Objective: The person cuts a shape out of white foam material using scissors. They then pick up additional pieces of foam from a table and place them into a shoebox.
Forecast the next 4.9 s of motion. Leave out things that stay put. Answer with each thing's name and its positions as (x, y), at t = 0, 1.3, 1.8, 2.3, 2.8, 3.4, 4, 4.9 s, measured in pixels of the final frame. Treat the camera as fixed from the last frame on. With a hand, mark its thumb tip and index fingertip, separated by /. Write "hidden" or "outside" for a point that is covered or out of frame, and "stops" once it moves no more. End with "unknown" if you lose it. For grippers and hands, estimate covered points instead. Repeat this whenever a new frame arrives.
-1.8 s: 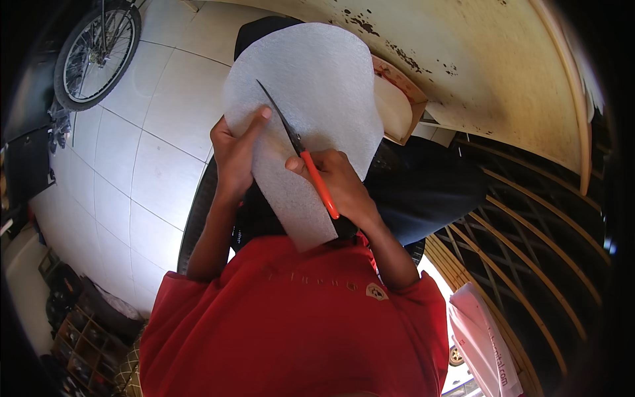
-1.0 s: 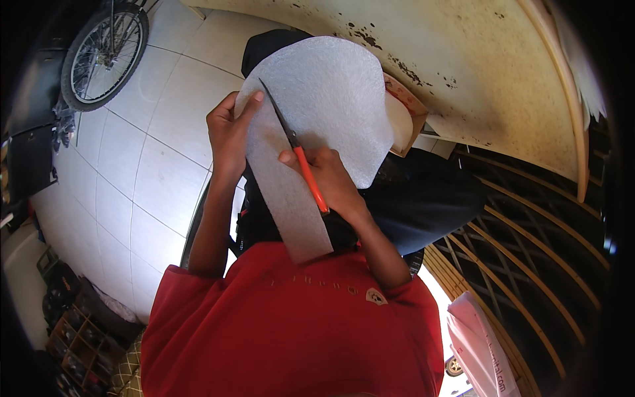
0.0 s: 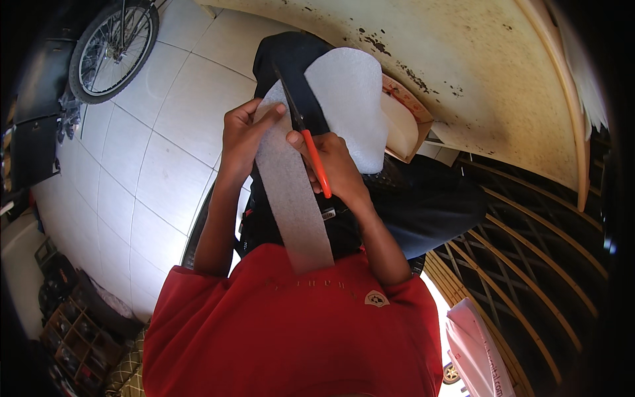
orange-handled scissors: (304, 130) (465, 218) (450, 201) (442, 203) (436, 200) (372, 222) (364, 207) (368, 215)
white foam sheet: (350, 104) (350, 104) (350, 104) (350, 104) (356, 99) (317, 74) stops
right hand: (286, 136)/(315, 171) (460, 209)/(449, 206) (441, 196)/(428, 197) (436, 199)/(421, 196) (428, 196)/(414, 194) (363, 244)/(361, 239) (357, 231)/(359, 229) (362, 240)/(363, 239)

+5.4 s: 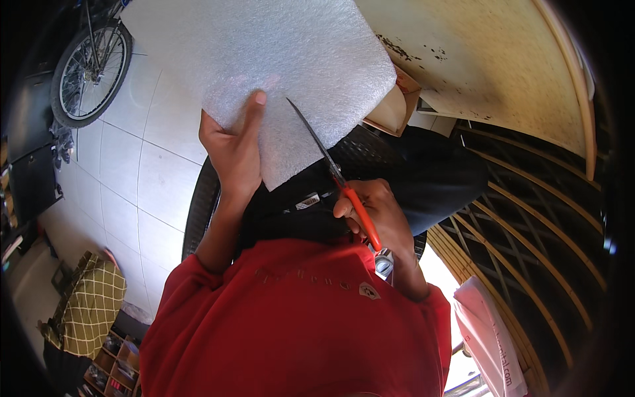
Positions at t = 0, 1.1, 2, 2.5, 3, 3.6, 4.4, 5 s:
orange-handled scissors: (343, 185) (343, 178) (331, 175) (329, 172) (341, 180) (314, 163) (310, 153) (299, 150)
white foam sheet: (273, 65) (281, 71) (277, 81) (273, 84) (279, 82) (280, 85) (288, 91) (297, 97)
white foam strip: hidden hidden (289, 175) (287, 172) (297, 174) (287, 189) (292, 181) (284, 183)
left hand: (263, 95)/(245, 89) (270, 103)/(256, 93) (276, 110)/(263, 102) (262, 111)/(249, 109) (257, 106)/(248, 99) (262, 115)/(248, 108) (241, 109)/(240, 109) (247, 112)/(245, 112)
right hand: (327, 209)/(338, 212) (327, 199)/(337, 207) (319, 202)/(349, 215) (313, 192)/(355, 202) (319, 176)/(333, 172) (303, 175)/(321, 185) (309, 177)/(309, 163) (292, 162)/(303, 158)

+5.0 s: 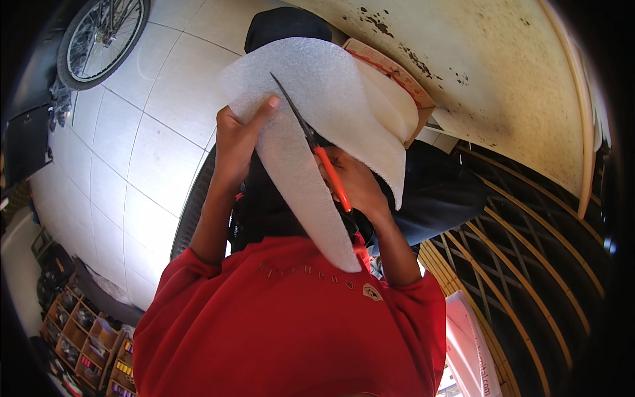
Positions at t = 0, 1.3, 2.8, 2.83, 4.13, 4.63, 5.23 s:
orange-handled scissors: (316, 147) (299, 131) (451, 201) (448, 200) (431, 182) (430, 182) (445, 200)
white foam sheet: (327, 94) (338, 102) (382, 97) stops
white foam strip: (300, 179) (278, 189) hidden hidden hidden hidden hidden
left hand: (275, 100)/(269, 99) (275, 115)/(270, 113) unknown
right hand: (310, 158)/(318, 156) (280, 143)/(310, 167) (436, 189)/(427, 189) (433, 187)/(424, 189) (414, 177)/(406, 178) (414, 175)/(407, 176) (434, 192)/(424, 189)

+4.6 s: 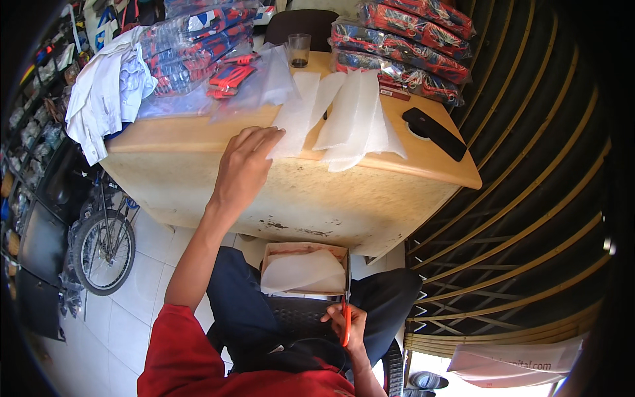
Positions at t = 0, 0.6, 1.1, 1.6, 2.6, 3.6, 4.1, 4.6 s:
orange-handled scissors: (347, 304) (367, 305) (371, 306) (374, 288) (293, 301) (292, 327) (298, 327) (300, 325)
white foam sheet: (303, 271) (303, 271) (303, 271) (314, 283) (213, 279) (226, 275) (231, 275) (246, 278)
left hand: (266, 155)/(280, 130) (291, 239)/(282, 229) (288, 280)/(293, 270) (302, 273)/(310, 268) (232, 304)/(224, 297) (252, 302)/(229, 288) (258, 305)/(236, 289) (280, 313)/(262, 297)
right hand: (331, 307)/(329, 311) (352, 307)/(348, 310) (358, 310)/(354, 313) (343, 306)/(358, 290) (286, 310)/(291, 317) (285, 350)/(301, 342) (294, 348)/(308, 344) (290, 341)/(308, 339)

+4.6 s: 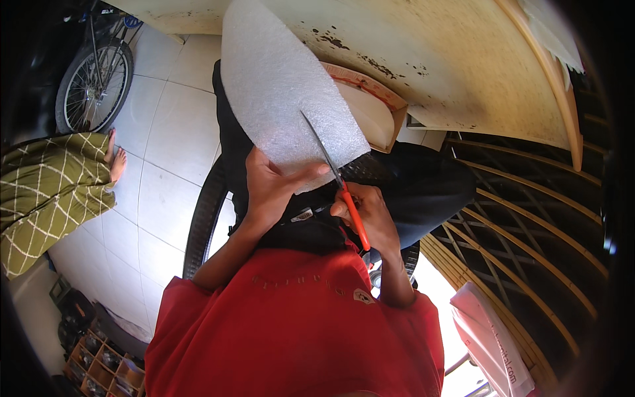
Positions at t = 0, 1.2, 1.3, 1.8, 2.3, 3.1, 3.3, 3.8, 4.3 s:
orange-handled scissors: (341, 186) (351, 195) (352, 196) (353, 197) (349, 199) (350, 195) (347, 194) (346, 188) (346, 187)
white foam sheet: (285, 101) (300, 123) (301, 121) (305, 120) (305, 125) (315, 130) (313, 136) (314, 144) (317, 153)
left hand: (327, 168)/(303, 135) (302, 131)/(292, 121) (303, 131)/(293, 120) (320, 146)/(310, 134) (315, 143)/(305, 130) (325, 149)/(315, 137) (328, 153)/(318, 140) (314, 134)/(305, 122) (308, 131)/(300, 124)
right hand: (324, 207)/(343, 207) (337, 221)/(352, 222) (338, 223)/(351, 222) (338, 224)/(352, 221) (334, 224)/(355, 222) (333, 226)/(350, 213) (327, 219)/(346, 214) (326, 216)/(349, 210) (327, 211)/(340, 211)

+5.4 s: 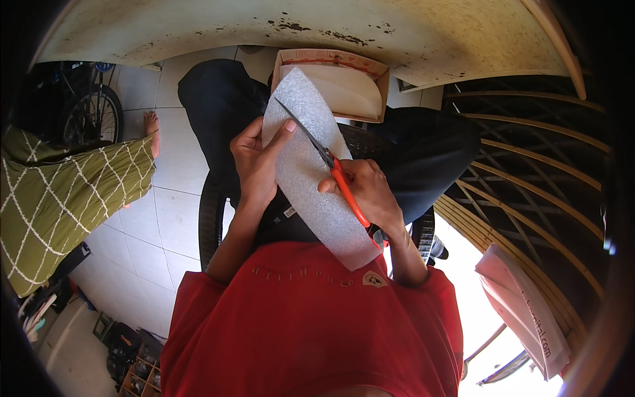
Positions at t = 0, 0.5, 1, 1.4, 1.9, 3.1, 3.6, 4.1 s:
orange-handled scissors: (332, 162) (333, 162) (329, 160) (331, 162) (395, 190) (400, 115) (456, 154) (462, 165)
white foam sheet: (314, 169) (317, 177) (321, 184) (325, 187) (332, 188) (354, 131) (350, 72) hidden
white foam sheet: (345, 91) (345, 91) (345, 91) (345, 91) (345, 91) (345, 91) (345, 91) (359, 88)
left hand: (291, 124)/(289, 123) (295, 125)/(293, 123) (306, 135)/(321, 106) (305, 138)/(318, 125) (322, 141)/(328, 129) (360, 137)/(347, 116) (329, 69)/(345, 59) (320, 98)/(327, 85)
right hand: (318, 188)/(340, 182) (316, 187)/(342, 183) (316, 178)/(334, 186) (318, 177)/(334, 188) (375, 199)/(383, 203) (358, 126)/(376, 139) (435, 157)/(427, 169) (439, 170)/(436, 181)

